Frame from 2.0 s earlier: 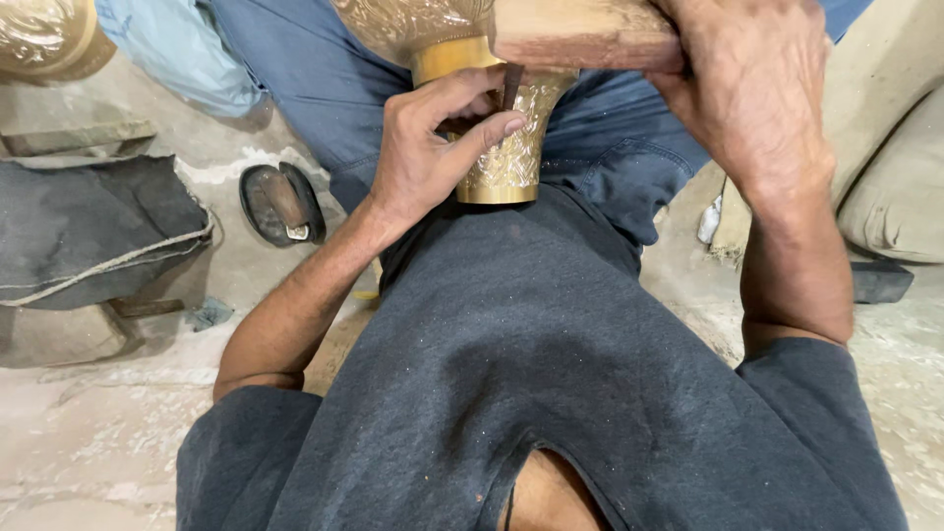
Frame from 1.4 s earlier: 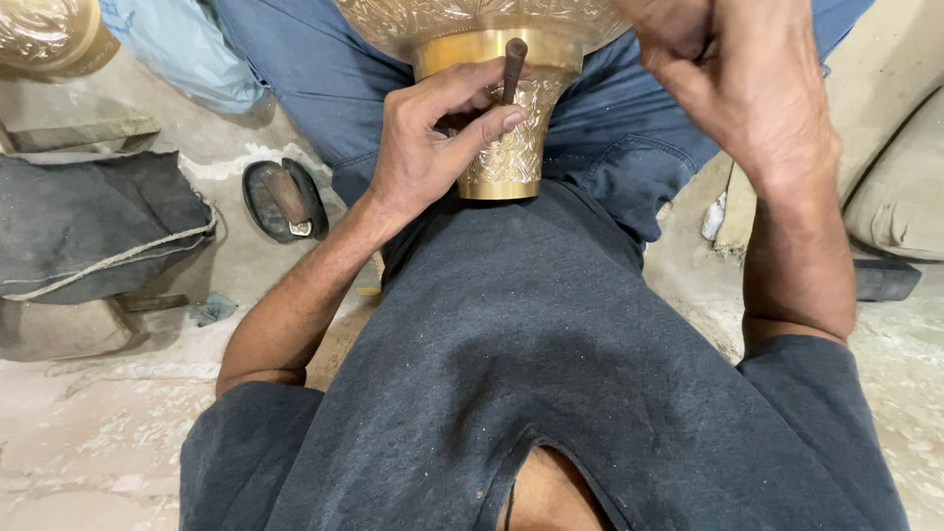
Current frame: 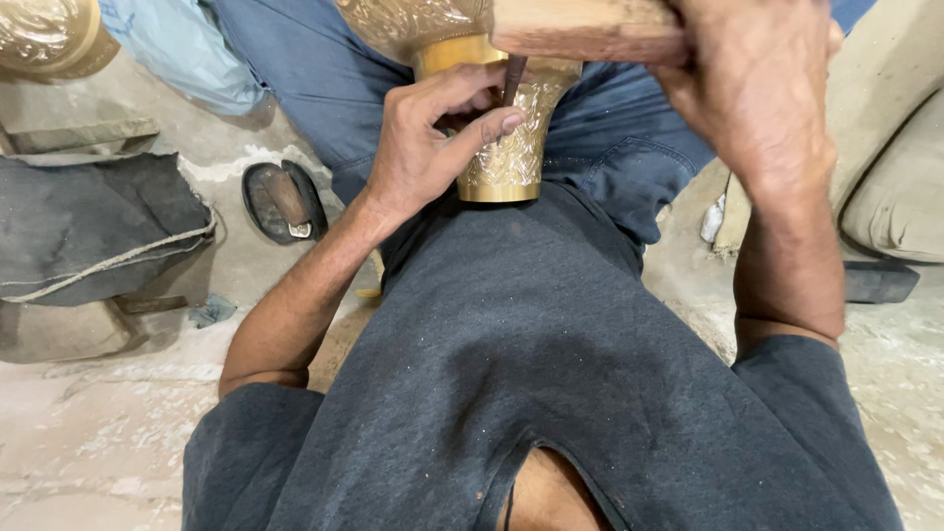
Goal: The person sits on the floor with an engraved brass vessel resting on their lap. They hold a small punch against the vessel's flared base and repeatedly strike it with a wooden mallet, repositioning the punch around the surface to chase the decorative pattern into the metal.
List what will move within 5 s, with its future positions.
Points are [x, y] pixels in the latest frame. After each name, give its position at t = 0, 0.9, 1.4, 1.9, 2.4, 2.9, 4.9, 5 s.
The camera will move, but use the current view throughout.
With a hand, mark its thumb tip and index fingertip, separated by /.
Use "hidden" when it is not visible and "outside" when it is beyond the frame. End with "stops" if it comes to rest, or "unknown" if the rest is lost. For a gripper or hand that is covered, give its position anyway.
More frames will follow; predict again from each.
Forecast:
wooden mallet stick: [612, 30] [615, 24] [687, 24] [677, 25] [667, 26] [614, 32] [659, 23] [625, 26]
right hand: [671, 68]/[686, 19] [660, 53]/[681, 15] [646, 61]/[670, 11] unknown

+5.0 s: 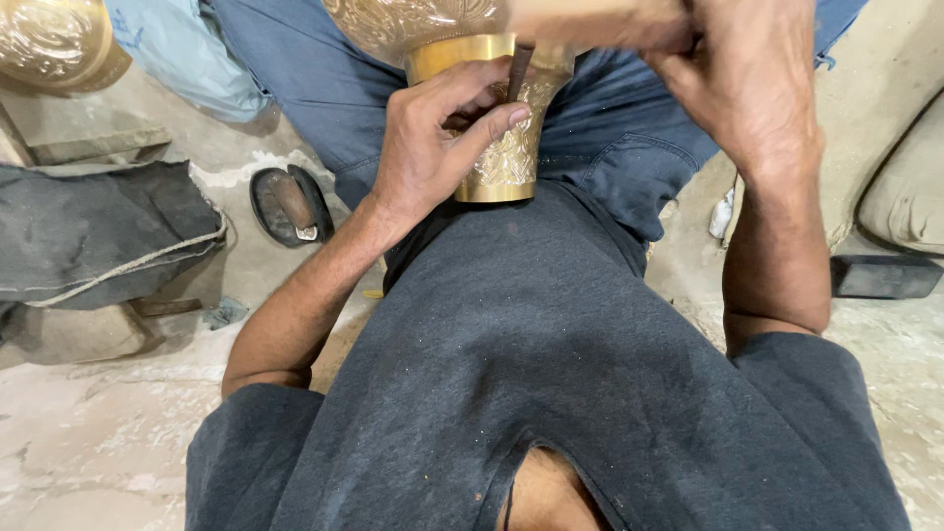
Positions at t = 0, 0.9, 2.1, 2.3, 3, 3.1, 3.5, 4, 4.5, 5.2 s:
wooden mallet stick: [622, 21] [622, 23] [671, 18] [617, 25] [614, 29] [692, 20] [612, 26] [634, 20] [692, 21] [610, 36]
right hand: [648, 49]/outside [646, 44]/outside [676, 52]/[692, 12] [664, 50]/[690, 11] [655, 65]/[658, 7] [655, 63]/[661, 6] [643, 50]/outside [668, 57]/[681, 2] [666, 68]/[675, 25] [618, 71]/[634, 17]

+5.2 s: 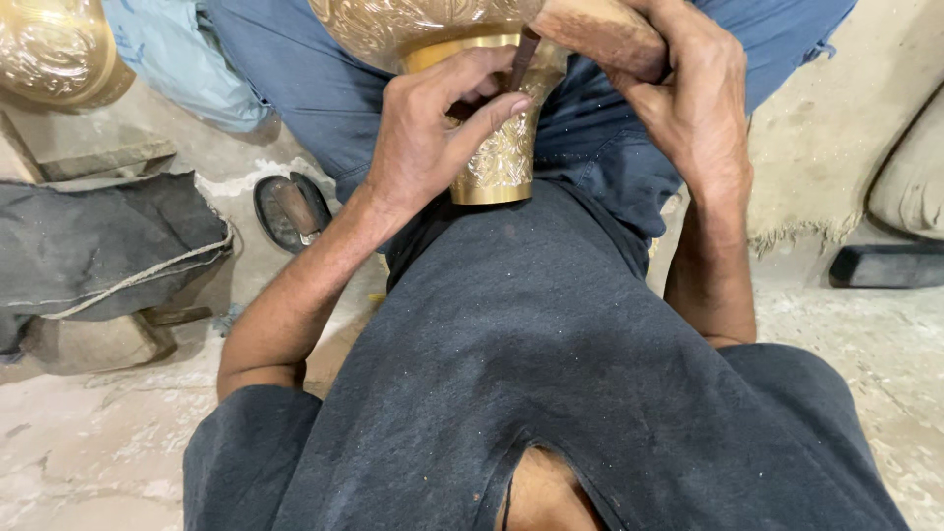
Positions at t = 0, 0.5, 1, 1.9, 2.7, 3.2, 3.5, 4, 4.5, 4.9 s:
wooden mallet stick: [605, 32] [656, 21] [678, 25] [644, 20] [669, 25] [602, 23] [613, 19] [656, 11] [631, 16] [683, 41]
right hand: [615, 67]/[628, 12] [655, 64]/[675, 7] [664, 54]/[683, 15] [648, 56]/[676, 23] [642, 46]/[677, 24] [644, 52]/[667, 12] [647, 53]/[662, 6] [659, 37]/[703, 19] [659, 47]/outside [663, 30]/[690, 10]

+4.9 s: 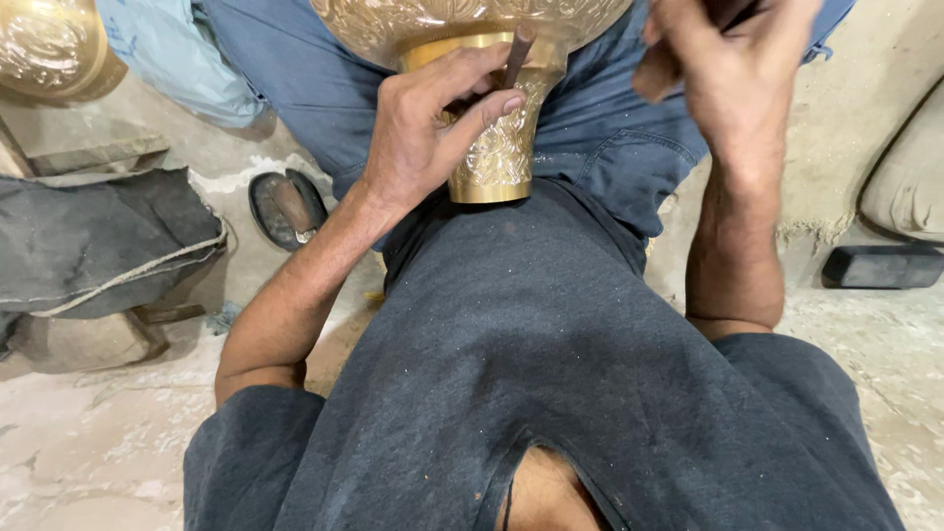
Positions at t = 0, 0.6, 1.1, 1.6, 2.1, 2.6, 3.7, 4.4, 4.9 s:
wooden mallet stick: [681, 41] [612, 25] [623, 22] [688, 22] [596, 27] [624, 27] [637, 3] [690, 6] [755, 8]
right hand: [661, 29]/[689, 10] [650, 42]/[678, 12] [650, 41]/[677, 22] [654, 45]/[670, 9] [658, 39]/outside [646, 49]/[672, 20] [678, 21]/outside [650, 17]/outside outside

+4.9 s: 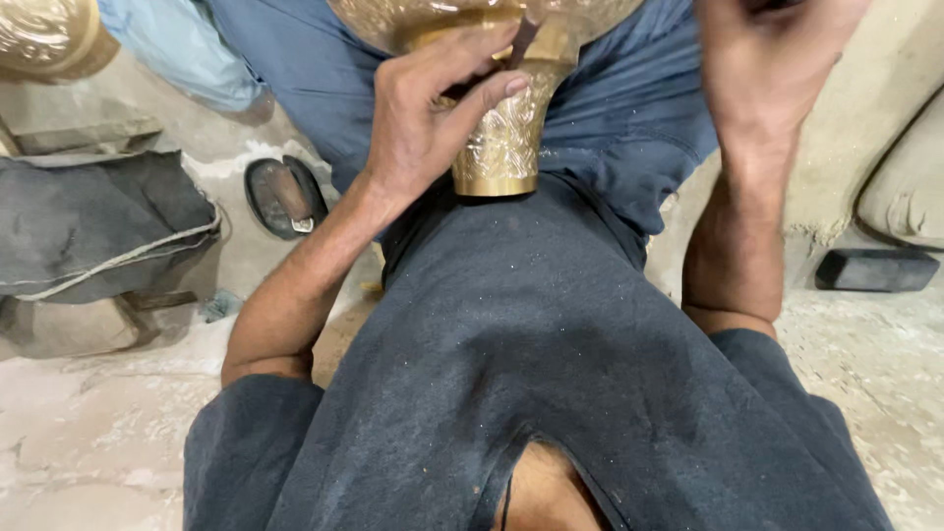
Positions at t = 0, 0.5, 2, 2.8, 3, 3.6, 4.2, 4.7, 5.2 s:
wooden mallet stick: [767, 7] hidden [711, 8] [629, 12] [617, 13] [601, 24] [710, 18] [629, 20] [589, 34]
small dark metal punch: [524, 40] [520, 39] [521, 46] [521, 57] [519, 61] [511, 73] [529, 60] [532, 62] hidden
left hand: [516, 87]/[509, 32] [518, 84]/[509, 25] [512, 94]/[511, 36] [514, 98]/[514, 43] [517, 96]/[518, 40] [512, 99]/[511, 50] [513, 96]/[519, 45] [514, 99]/[520, 56] [513, 102]/[524, 53]

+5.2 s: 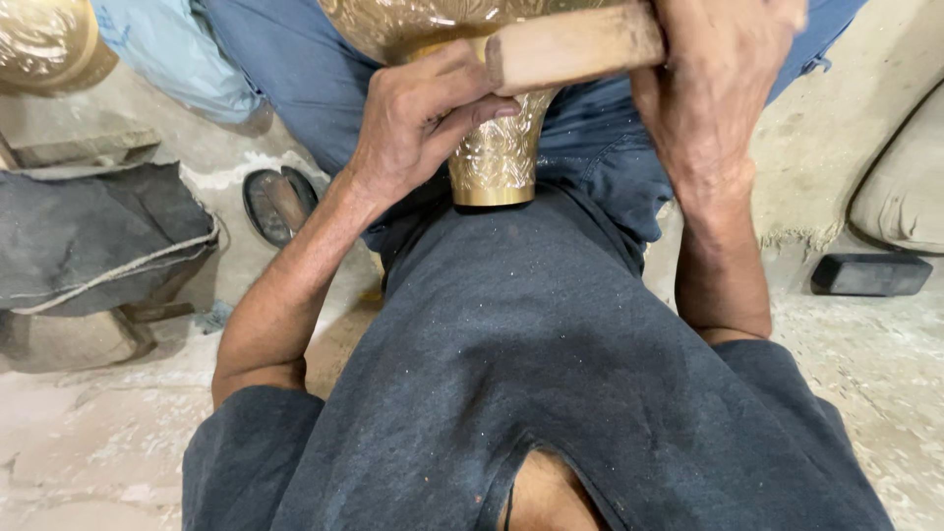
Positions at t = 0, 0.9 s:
wooden mallet stick: [583, 46] [609, 47]

